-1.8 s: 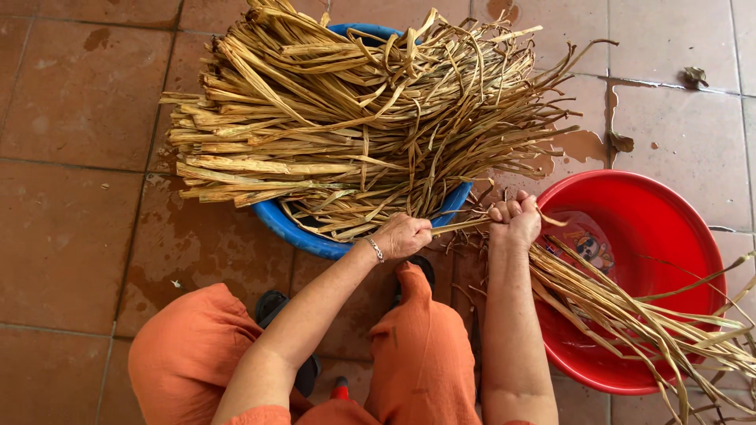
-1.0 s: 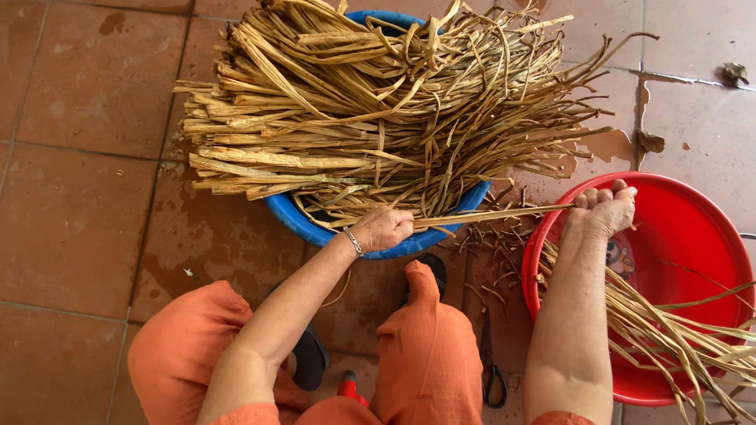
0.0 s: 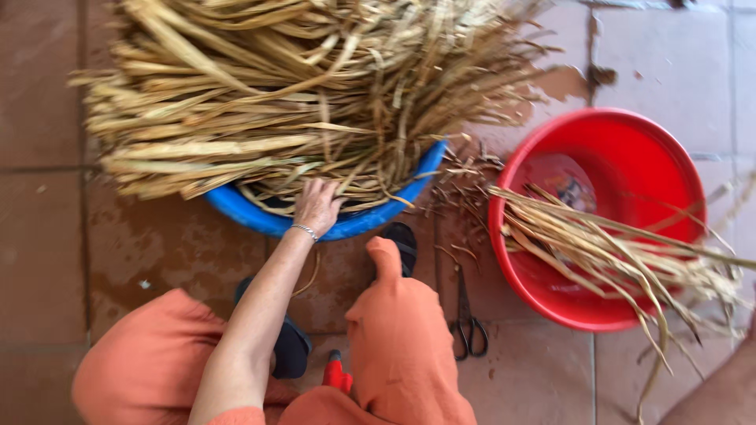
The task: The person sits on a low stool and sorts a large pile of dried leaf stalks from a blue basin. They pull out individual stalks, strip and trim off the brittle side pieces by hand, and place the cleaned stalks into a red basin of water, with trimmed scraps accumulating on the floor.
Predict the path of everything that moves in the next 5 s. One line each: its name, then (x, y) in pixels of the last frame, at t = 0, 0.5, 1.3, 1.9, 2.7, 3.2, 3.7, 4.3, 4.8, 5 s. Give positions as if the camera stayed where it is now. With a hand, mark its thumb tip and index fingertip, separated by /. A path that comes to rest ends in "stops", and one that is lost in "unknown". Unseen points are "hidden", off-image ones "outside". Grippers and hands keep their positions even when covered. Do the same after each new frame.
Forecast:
dried leaf stalk: (638, 234) (633, 256) hidden hidden hidden hidden hidden hidden hidden hidden
dried leaf stalk: hidden (351, 173) (376, 158) (320, 92) (401, 95) (466, 65) (533, 108) (471, 145) stops
left hand: (343, 199)/(339, 183) (341, 197)/(334, 193) (361, 208)/(365, 191) (259, 158)/(268, 142) (381, 151)/(374, 105) (426, 102)/(431, 117) (377, 164)/(378, 179) (419, 173)/(420, 181) (380, 179)/(375, 191) (368, 182)/(365, 196)
right hand: outside (742, 302)/(731, 309) (393, 141)/(396, 130) (433, 138)/(479, 122) (434, 48)/(394, 36) (487, 14)/(468, 55) (713, 25)/(658, 52) (489, 124)/(468, 133) (567, 101)/(543, 109) (601, 92)/(575, 101)

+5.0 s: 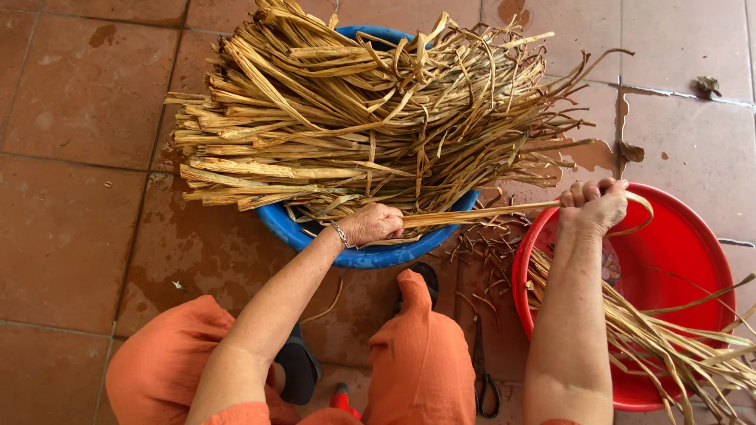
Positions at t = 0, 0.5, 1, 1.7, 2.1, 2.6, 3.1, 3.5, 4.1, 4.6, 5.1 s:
dried leaf stalk: (502, 210) (530, 210) (718, 335) (713, 331) (626, 311) hidden hidden hidden hidden hidden hidden
dried leaf stalk: hidden hidden hidden hidden hidden (379, 204) (393, 196) (411, 185) (459, 181) (504, 187) (486, 171)
left hand: (402, 225)/(396, 237) (377, 226)/(368, 238) (395, 233)/(398, 220) (358, 248)/(356, 218) (368, 227)/(371, 215) (374, 215)/(375, 216) (365, 200)/(364, 194) (378, 222)/(378, 204) (430, 193)/(430, 204) (388, 208)/(384, 218) (428, 203)/(427, 219)
right hand: (631, 176)/(606, 181) (634, 177)/(603, 189) outside outside (707, 360)/(680, 354) (727, 352)/(699, 344) (420, 228)/(400, 226) (435, 158)/(420, 152) (518, 117)/(504, 119) (649, 135)/(635, 127) (485, 175)/(472, 166)

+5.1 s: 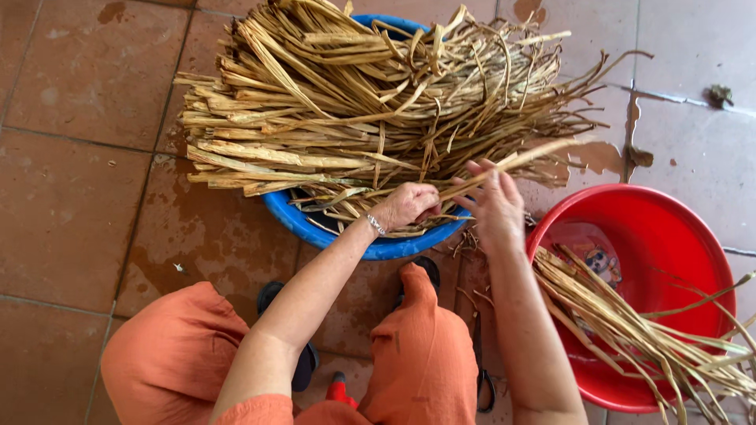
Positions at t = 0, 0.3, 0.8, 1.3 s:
dried leaf stalk: (496, 169) (485, 150) (475, 166) (479, 167)
left hand: (435, 199)/(434, 214) (449, 180)/(444, 200) (413, 194)/(407, 210) (380, 198)/(382, 213)
right hand: (495, 174)/(482, 164) (499, 129)/(486, 133) (567, 114)/(548, 113) (624, 108)/(599, 109)

